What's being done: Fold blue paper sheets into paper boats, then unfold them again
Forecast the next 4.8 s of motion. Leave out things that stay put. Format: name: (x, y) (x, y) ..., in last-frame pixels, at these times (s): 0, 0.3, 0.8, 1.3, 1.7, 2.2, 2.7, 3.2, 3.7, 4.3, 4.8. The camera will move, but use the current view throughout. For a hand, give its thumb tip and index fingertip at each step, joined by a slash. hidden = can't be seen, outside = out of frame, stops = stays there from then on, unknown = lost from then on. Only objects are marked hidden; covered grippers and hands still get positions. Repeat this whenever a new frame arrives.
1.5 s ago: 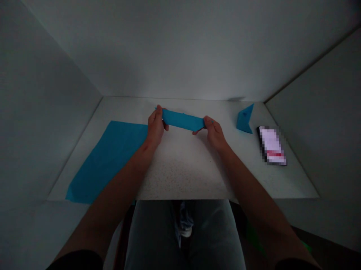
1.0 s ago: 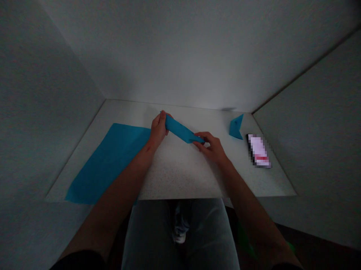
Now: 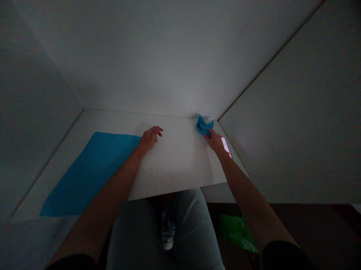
blue paper sheet: (93, 168) (93, 168) (115, 170) (172, 174) (176, 167) (176, 164) (173, 161) (172, 164) (171, 167) (169, 165) (174, 167)
left hand: (158, 126)/(162, 132) (164, 128)/(166, 131) (108, 185)/(102, 170) (155, 219)/(161, 182) (158, 188)/(158, 177) (157, 171)/(154, 158) (174, 169)/(171, 154) (174, 184)/(176, 168) (176, 190)/(175, 174) (171, 178)/(173, 167) (175, 183)/(174, 170)
right hand: (205, 136)/(206, 132) (193, 154)/(193, 151) (183, 170)/(183, 163) (192, 187)/(183, 175) (196, 177)/(192, 178) (192, 167)/(189, 156) (188, 168)/(182, 161) (188, 170)/(181, 166) (182, 190)/(179, 170) (185, 174)/(180, 165) (184, 179)/(178, 170)

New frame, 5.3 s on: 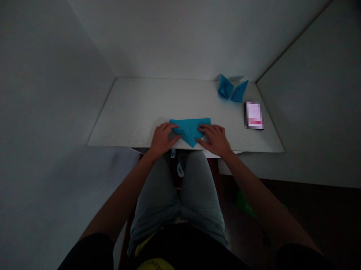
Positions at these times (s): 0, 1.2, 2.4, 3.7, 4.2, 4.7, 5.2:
blue paper sheet: (191, 130) (190, 128) (189, 135) (184, 135) (185, 136) (184, 135) (185, 142)
left hand: (179, 136)/(178, 129) (184, 136)/(188, 134) (190, 151)/(186, 139) (174, 136)/(174, 137) (173, 133)/(171, 132) (171, 135)/(178, 134) (171, 152)/(176, 147)
right hand: (197, 139)/(197, 130) (196, 143)/(194, 133) (196, 143)/(197, 128) (201, 139)/(200, 136) (204, 135)/(200, 128) (194, 152)/(192, 134) (198, 152)/(194, 146)

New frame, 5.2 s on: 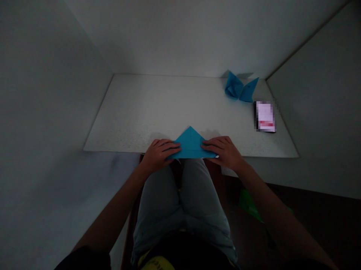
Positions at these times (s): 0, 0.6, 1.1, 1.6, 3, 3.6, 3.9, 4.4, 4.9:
blue paper sheet: (191, 146) (193, 138) (195, 144) (195, 148) (190, 133) (189, 124) (190, 119) (188, 116) (186, 116)
left hand: (176, 157)/(181, 151) (176, 132)/(174, 123) (176, 156)/(180, 143) (180, 141)/(178, 132) (175, 126)/(169, 124) (172, 123)/(172, 115) (171, 116)/(170, 117) (169, 114)/(166, 116) (166, 113)/(161, 114)
right hand: (205, 157)/(200, 149) (207, 131)/(210, 125) (208, 151)/(205, 137) (212, 159)/(207, 144) (207, 130)/(210, 128) (209, 125)/(209, 119) (206, 125)/(206, 120) (198, 125)/(201, 117) (197, 131)/(201, 125)

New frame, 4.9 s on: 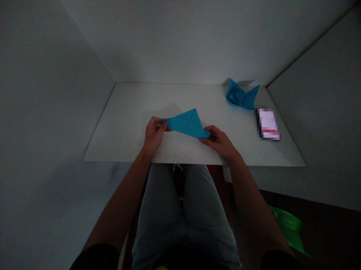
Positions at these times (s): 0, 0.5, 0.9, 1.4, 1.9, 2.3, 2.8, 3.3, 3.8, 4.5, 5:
blue paper sheet: (188, 124) (192, 120) (192, 122) (194, 131) (198, 132) (198, 128) (197, 129) (196, 129) (201, 126) (192, 128) (195, 128)
left hand: (168, 121)/(162, 123) (175, 128)/(169, 127) (178, 132)/(173, 128) (185, 138)/(177, 139) (198, 139)/(197, 128) (195, 135)/(193, 128) (194, 139)/(194, 128) (194, 133)/(192, 131) (194, 133)/(193, 132) (183, 123)/(184, 113) (185, 128)/(186, 123)
right hand: (200, 139)/(203, 133) (211, 128)/(213, 123) (208, 130)/(213, 125) (211, 127)/(214, 126) (206, 131)/(211, 122) (202, 132)/(209, 119) (202, 133)/(206, 121) (203, 131)/(207, 122) (196, 131)/(196, 133) (198, 131)/(201, 118) (206, 130)/(204, 126)

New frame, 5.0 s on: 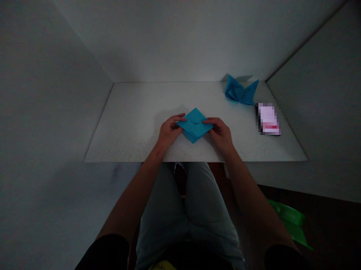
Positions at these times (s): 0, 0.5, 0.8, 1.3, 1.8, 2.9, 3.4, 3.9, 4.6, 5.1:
blue paper sheet: (195, 125) (198, 131) (196, 132) (193, 139) (193, 142) (193, 139) (193, 137) (197, 139) (195, 140) (195, 134)
left hand: (185, 126)/(185, 121) (193, 144)/(198, 136) (191, 141)/(194, 139) (187, 132)/(187, 125) (191, 155)/(194, 135) (181, 137)/(188, 135) (192, 140)/(193, 132) (195, 144)/(190, 127) (198, 148)/(190, 133) (190, 137)/(188, 134)
right hand: (206, 128)/(203, 123) (208, 143)/(203, 138) (205, 144)/(203, 133) (202, 135)/(201, 132) (198, 153)/(193, 138) (206, 143)/(197, 138) (200, 152)/(200, 137) (200, 142)/(202, 133) (199, 143)/(201, 135) (205, 140)/(207, 127)

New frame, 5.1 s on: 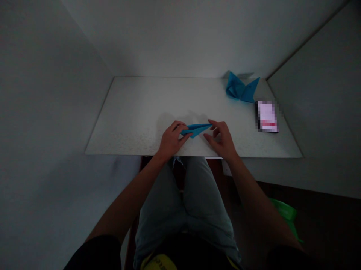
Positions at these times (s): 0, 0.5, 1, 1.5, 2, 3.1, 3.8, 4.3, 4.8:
blue paper sheet: (195, 130) (197, 128) (191, 128) (190, 130) (193, 128) (203, 127) (196, 132) (200, 131) (204, 137)
left hand: (190, 132)/(188, 130) (193, 137)/(189, 138) (182, 130)/(188, 124) (186, 130)/(186, 122) (184, 125)/(182, 127) (185, 128)/(183, 128) (196, 139)/(193, 135) (195, 139)/(191, 139) (196, 140)/(189, 145)
right hand: (205, 135)/(208, 123) (195, 132)/(195, 121) (202, 131)/(193, 124) (194, 132)/(196, 129) (204, 126)/(202, 130) (216, 122)/(214, 124) (205, 125)/(205, 127) (210, 122)/(208, 134) (226, 119)/(216, 126)

